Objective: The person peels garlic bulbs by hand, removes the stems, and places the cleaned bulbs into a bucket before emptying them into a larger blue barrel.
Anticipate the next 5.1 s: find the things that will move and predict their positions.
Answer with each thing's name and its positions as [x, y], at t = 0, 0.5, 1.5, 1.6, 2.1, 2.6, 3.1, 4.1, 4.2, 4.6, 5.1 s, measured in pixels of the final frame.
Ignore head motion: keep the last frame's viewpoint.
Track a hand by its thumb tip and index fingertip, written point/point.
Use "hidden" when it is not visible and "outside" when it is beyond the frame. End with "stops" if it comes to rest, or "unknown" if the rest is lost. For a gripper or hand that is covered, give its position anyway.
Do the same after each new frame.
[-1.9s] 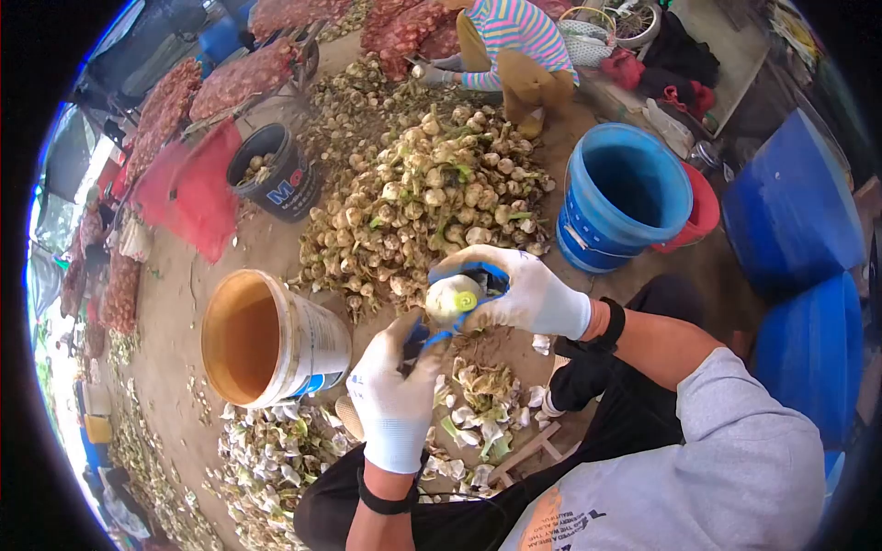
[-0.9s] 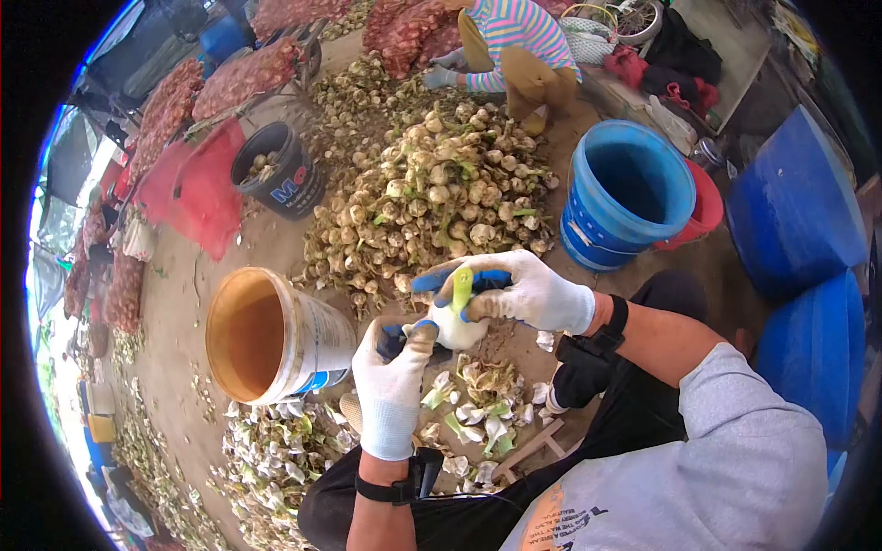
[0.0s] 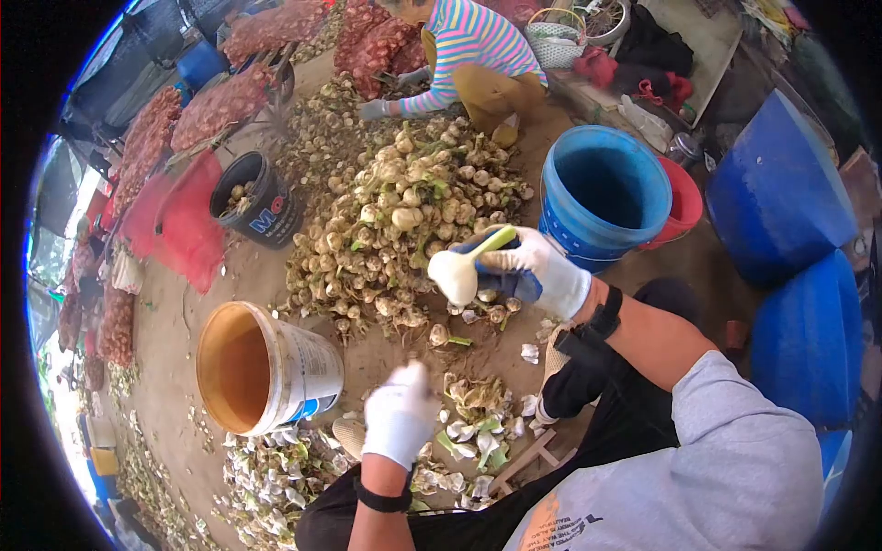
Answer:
garlic bulb with green stem: [453, 275] [594, 172] hidden hidden hidden hidden hidden hidden hidden hidden hidden
garlic bulb with green stem: hidden hidden hidden hidden [423, 324] [421, 344] [417, 298] [413, 314] [417, 312] [414, 304] [432, 294]
small blue knife: hidden hidden [405, 404] [408, 405] [422, 373] [421, 383] [412, 371] hidden hidden hidden hidden
left hand: [428, 397]/[416, 383] [423, 396]/[407, 380] [404, 411]/[387, 396] [408, 412]/[389, 398] [411, 381]/[400, 363] [428, 387]/[411, 381] [415, 374]/[392, 387] [384, 341]/[376, 327] [384, 341]/[376, 327] [401, 346]/[387, 329] [425, 396]/[416, 371]
right hand: [484, 251]/[464, 245] [502, 194]/[500, 196] [445, 273]/[439, 260] [446, 293]/[443, 277] [403, 312]/[428, 324] [430, 386]/[388, 332] [415, 336]/[400, 280] [412, 321]/[394, 295] [416, 318]/[397, 297] [420, 292]/[406, 287] [437, 305]/[419, 262]

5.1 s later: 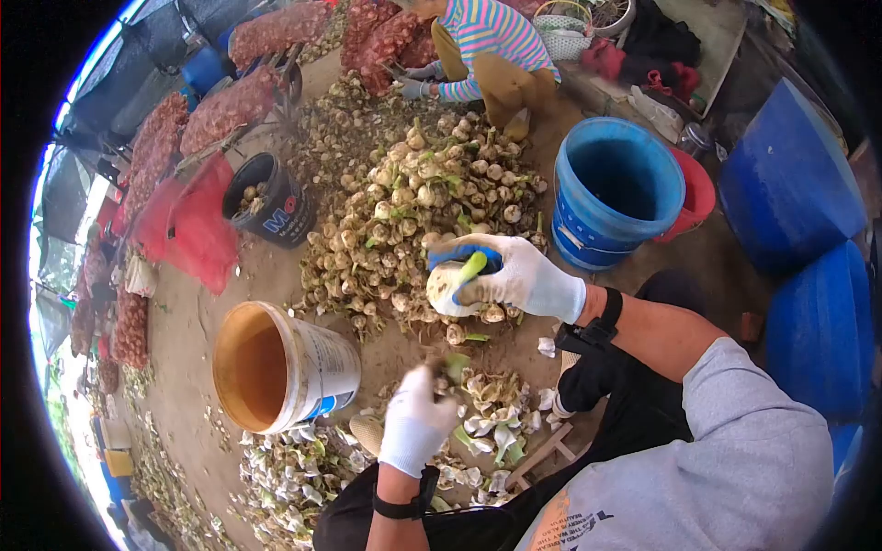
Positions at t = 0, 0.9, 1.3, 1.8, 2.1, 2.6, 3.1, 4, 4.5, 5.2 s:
garlic bulb with green stem: [449, 289] [435, 353] [432, 323] [445, 314] [465, 271] [562, 133] hidden hidden hidden hidden
garlic bulb with green stem: hidden hidden hidden hidden hidden hidden hidden [452, 335] [424, 335] [430, 320]
small blue knife: hidden [406, 359] [419, 363] [345, 357] [381, 372] [439, 393] [403, 396] [453, 367] hidden hidden
left hand: [444, 391]/[434, 367] [412, 359]/[404, 346] [423, 360]/[415, 345] [359, 350]/[366, 349] [435, 398]/[424, 400] [441, 394]/[423, 393] [401, 405]/[386, 395] [457, 375]/[440, 359] [434, 379]/[420, 379] [406, 337]/[405, 330]
right hand: [455, 300]/[436, 258] [451, 368]/[434, 347] [438, 315]/[434, 302] [468, 299]/[457, 291] [489, 240]/[466, 237] [592, 136]/[561, 132] [479, 229]/[483, 219] [447, 340]/[447, 333] [434, 373]/[400, 315] [438, 357]/[407, 302]

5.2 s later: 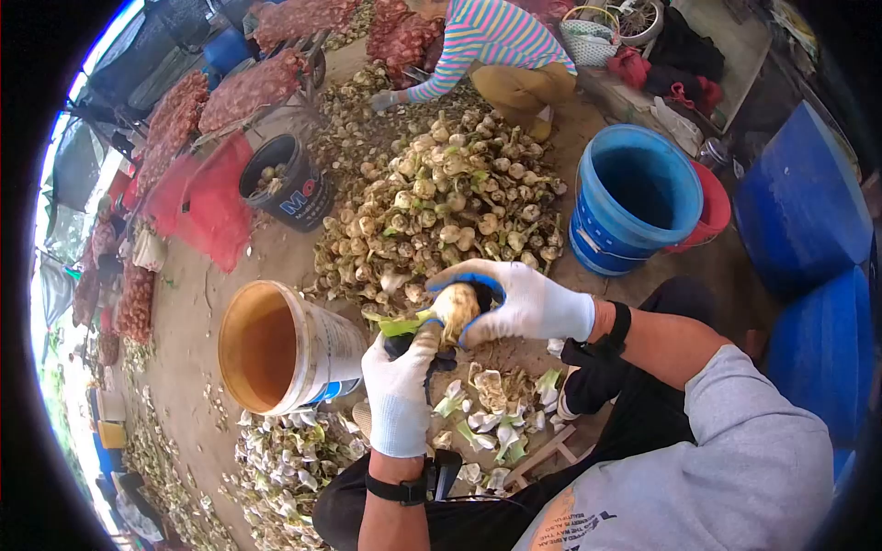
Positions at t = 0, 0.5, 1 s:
garlic bulb with green stem: [456, 307] [443, 295] [452, 295]
left hand: [431, 323]/[429, 316] [423, 322]/[414, 307] [431, 327]/[420, 315]
right hand: [464, 345]/[435, 288] [457, 298]/[435, 285] [458, 292]/[446, 271]

